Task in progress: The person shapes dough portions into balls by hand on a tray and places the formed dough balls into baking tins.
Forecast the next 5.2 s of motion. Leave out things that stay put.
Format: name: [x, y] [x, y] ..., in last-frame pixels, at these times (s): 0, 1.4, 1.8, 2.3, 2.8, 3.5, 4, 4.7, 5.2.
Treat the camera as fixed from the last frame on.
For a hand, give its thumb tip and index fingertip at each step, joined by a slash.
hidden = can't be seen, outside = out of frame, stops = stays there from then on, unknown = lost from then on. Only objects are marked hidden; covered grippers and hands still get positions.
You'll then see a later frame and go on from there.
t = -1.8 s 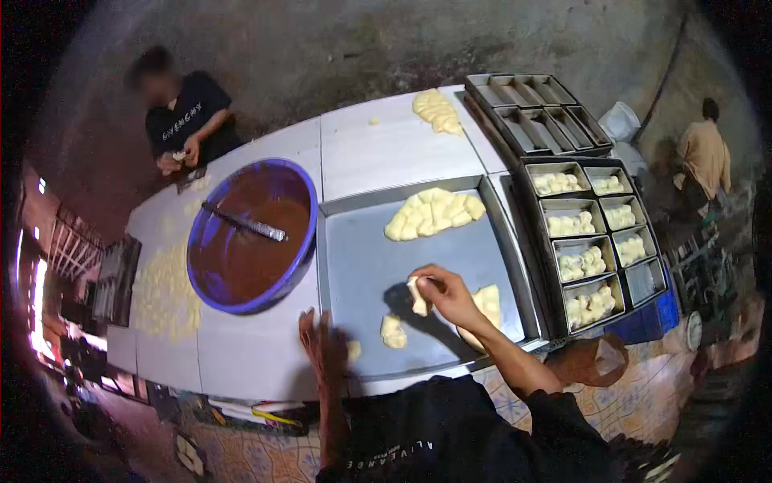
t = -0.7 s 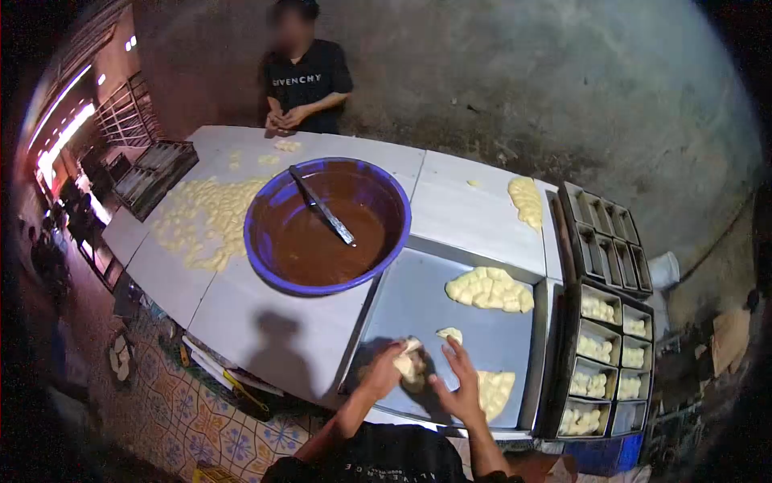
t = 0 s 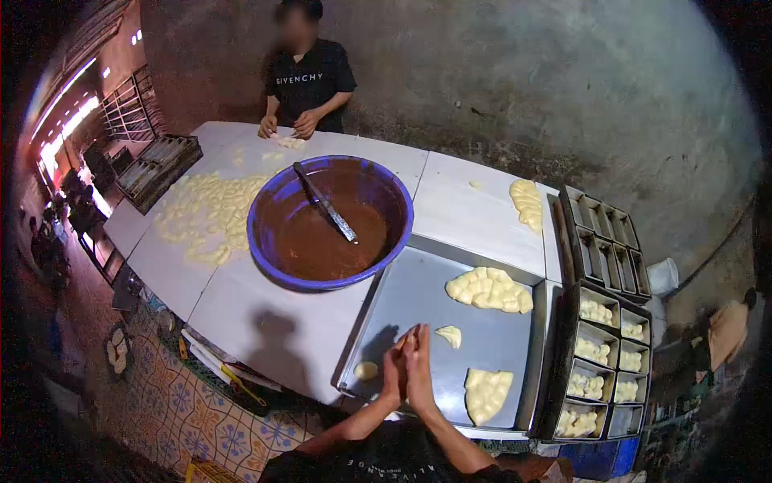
small pale dough piece: hidden [425, 332] [422, 346] [414, 328] [406, 313] [438, 362] [440, 382] [452, 327] hidden
small pale dough piece: [449, 336] [449, 336] [449, 336] [449, 336] [449, 336] [449, 336] [449, 336] [436, 340] [425, 343]
left hand: [407, 335]/[413, 326] [403, 331]/[407, 318] [404, 332]/[416, 335] [356, 222]/[352, 238] [359, 265]/[393, 294] [427, 359]/[425, 358] [423, 380]/[431, 361] [412, 352]/[416, 339] [429, 341]/[429, 342]
right hand: [409, 348]/[422, 326] [422, 338]/[428, 320] [411, 339]/[409, 320] [416, 341]/[429, 310] [425, 332]/[424, 320] [436, 361]/[438, 350] [437, 385]/[431, 361] [446, 330]/[447, 317] [439, 316]/[425, 307]

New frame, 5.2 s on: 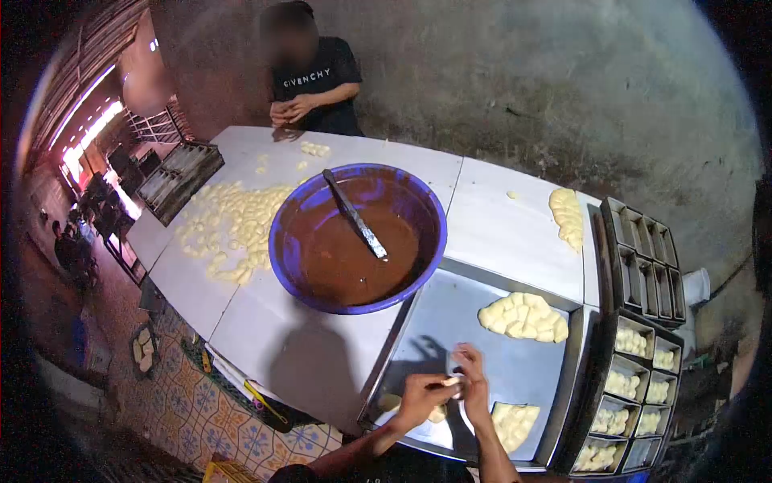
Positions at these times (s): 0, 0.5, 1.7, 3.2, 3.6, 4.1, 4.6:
small pale dough piece: [451, 382] [378, 251] [458, 396] [478, 391] stops
small pale dough piece: [437, 413] [437, 413] [437, 413] [420, 398] [447, 396] [439, 377] [431, 360]
left hand: [455, 384]/[455, 384] [374, 245]/[373, 237] [459, 397]/[455, 394] [408, 387]/[416, 378] [430, 395]/[440, 392] [379, 246]/[377, 252] [426, 320]/[447, 339]
right hand: [467, 368]/[453, 352] [463, 360]/[485, 329] [474, 400]/[476, 391] [432, 407]/[430, 392] [434, 402]/[429, 384] [455, 391]/[462, 346] [454, 366]/[444, 352]

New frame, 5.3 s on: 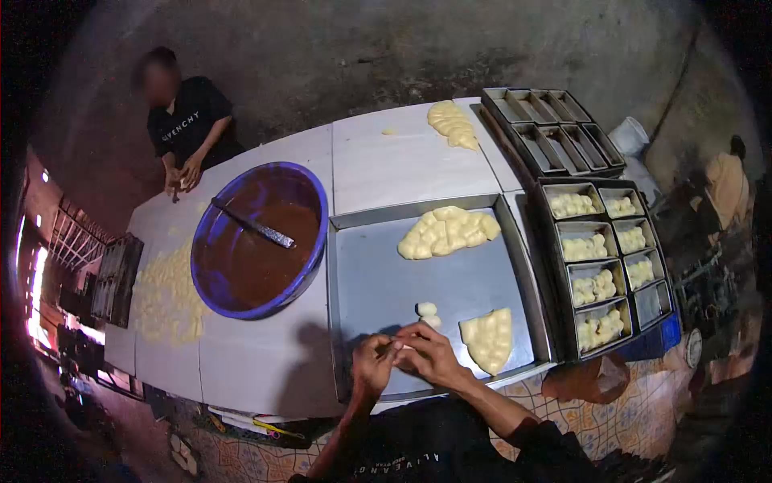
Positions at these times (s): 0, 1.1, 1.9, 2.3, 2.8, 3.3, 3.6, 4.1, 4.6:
small pale dough piece: [397, 351] [448, 311] [448, 311] [448, 311] [448, 311] [448, 311] [448, 311] [448, 311] hidden
small pale dough piece: hidden hidden [396, 331] [287, 244] [366, 307] [387, 337] [409, 339] [412, 356] [447, 291]
left hand: [399, 337]/[398, 340] [355, 351]/[355, 344] [357, 328]/[387, 316] [276, 231]/[283, 239] [359, 299]/[346, 271] [376, 330]/[362, 307] [404, 349]/[401, 326] [407, 345]/[391, 326] [295, 333]/[286, 326]
right hand: [403, 347]/[397, 337] [404, 367]/[396, 360] [367, 339]/[362, 311] [389, 314]/[392, 277] [384, 299]/[375, 302] [395, 350]/[390, 339] [415, 340]/[411, 331] [413, 344]/[410, 334] [446, 300]/[437, 286]

